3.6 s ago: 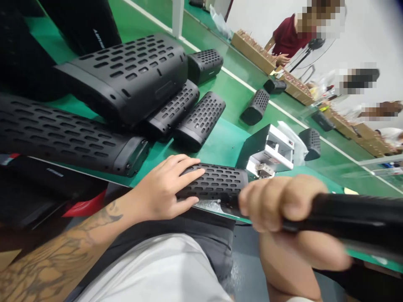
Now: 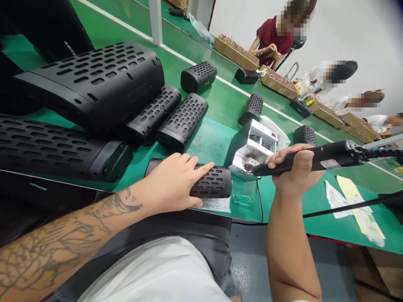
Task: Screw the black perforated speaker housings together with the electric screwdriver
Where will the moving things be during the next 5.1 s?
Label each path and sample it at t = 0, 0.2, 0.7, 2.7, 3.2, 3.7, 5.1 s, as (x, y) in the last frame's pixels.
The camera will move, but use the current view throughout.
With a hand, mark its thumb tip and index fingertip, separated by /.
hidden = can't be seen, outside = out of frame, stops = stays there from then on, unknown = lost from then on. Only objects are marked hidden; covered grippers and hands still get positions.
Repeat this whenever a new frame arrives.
black electric screwdriver: (305, 160) (321, 189) (290, 199) (244, 203) hidden hidden hidden
left hand: (199, 201)/(211, 166) (199, 199)/(210, 164) (198, 201)/(211, 165) (193, 202)/(207, 166) (193, 203)/(207, 167) (192, 203)/(206, 166) (174, 205)/(174, 171)
right hand: (305, 150)/(289, 157) (381, 204)/(318, 183) (304, 220)/(270, 195) (251, 228)/(239, 202) unknown

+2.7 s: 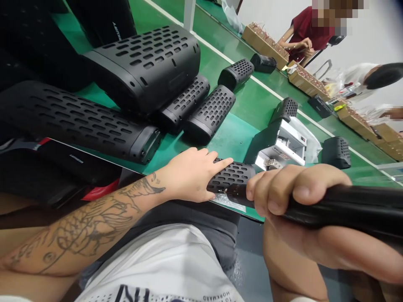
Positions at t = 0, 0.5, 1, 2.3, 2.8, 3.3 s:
black electric screwdriver: (327, 207) hidden hidden hidden (233, 208) hidden
black perforated speaker housing: (217, 176) (217, 177) (217, 176) (209, 176) stops
left hand: (213, 194)/(229, 161) (214, 195)/(230, 162) (212, 195)/(228, 160) (195, 194)/(201, 161) (196, 193)/(202, 162) (194, 195)/(200, 160)

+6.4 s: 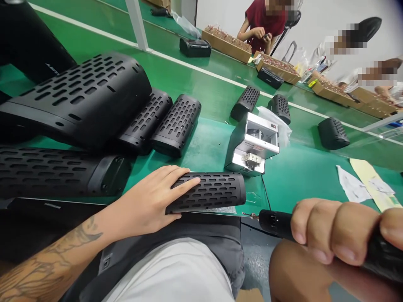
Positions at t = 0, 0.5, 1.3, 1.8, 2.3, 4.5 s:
black electric screwdriver: hidden hidden (309, 214) (299, 214) (311, 149) (304, 186)
left hand: (176, 206)/(197, 181) (177, 205)/(189, 186) (179, 201)/(190, 181) (179, 204)/(190, 181) (182, 205)/(184, 181) (186, 210)/(177, 175)

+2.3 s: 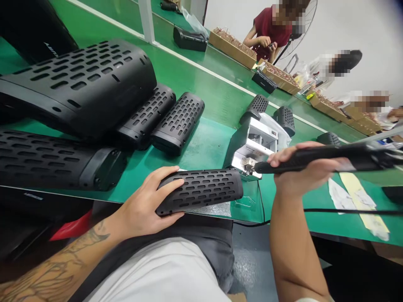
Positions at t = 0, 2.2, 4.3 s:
black electric screwdriver: (315, 159) (310, 196) hidden
left hand: (177, 204)/(183, 180) (182, 210)/(176, 174) (182, 216)/(175, 184)
right hand: (363, 170)/(302, 154) outside/(310, 164) unknown

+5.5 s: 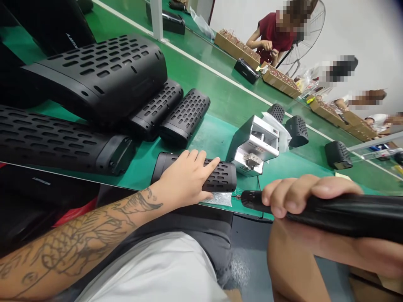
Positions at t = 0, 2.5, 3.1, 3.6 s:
black electric screwdriver: (327, 210) (252, 176) (248, 172) (313, 148)
black perforated speaker housing: (195, 174) (201, 173) (201, 173) (204, 175)
left hand: (209, 193)/(215, 159) (199, 192)/(210, 159) (197, 191)/(210, 159) (200, 192)/(210, 159)
right hand: outside/(325, 194) (274, 187)/(222, 172) (223, 200)/(216, 188) (349, 138)/(305, 140)

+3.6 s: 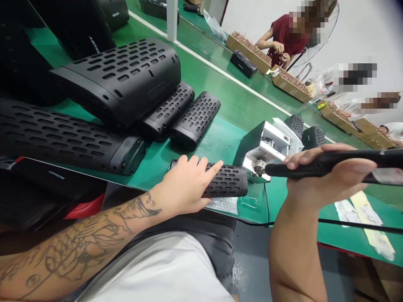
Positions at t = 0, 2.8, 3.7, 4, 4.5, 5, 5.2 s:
black electric screwdriver: (334, 164) (330, 167) (367, 177) (336, 164) (382, 199) (350, 224) (330, 217)
black perforated speaker housing: (211, 180) (212, 159) (244, 104) stops
black perforated speaker housing: (196, 120) (196, 120) (196, 120) (202, 120) (213, 172) (207, 183) (205, 183)
left hand: (207, 197)/(218, 164) (208, 164)/(213, 115) unknown
right hand: (379, 158)/(323, 154) (333, 158)/(311, 160) (387, 178)/(340, 167) (333, 155)/(309, 158) outside/(359, 187) outside/(344, 231) (399, 242)/(325, 223)

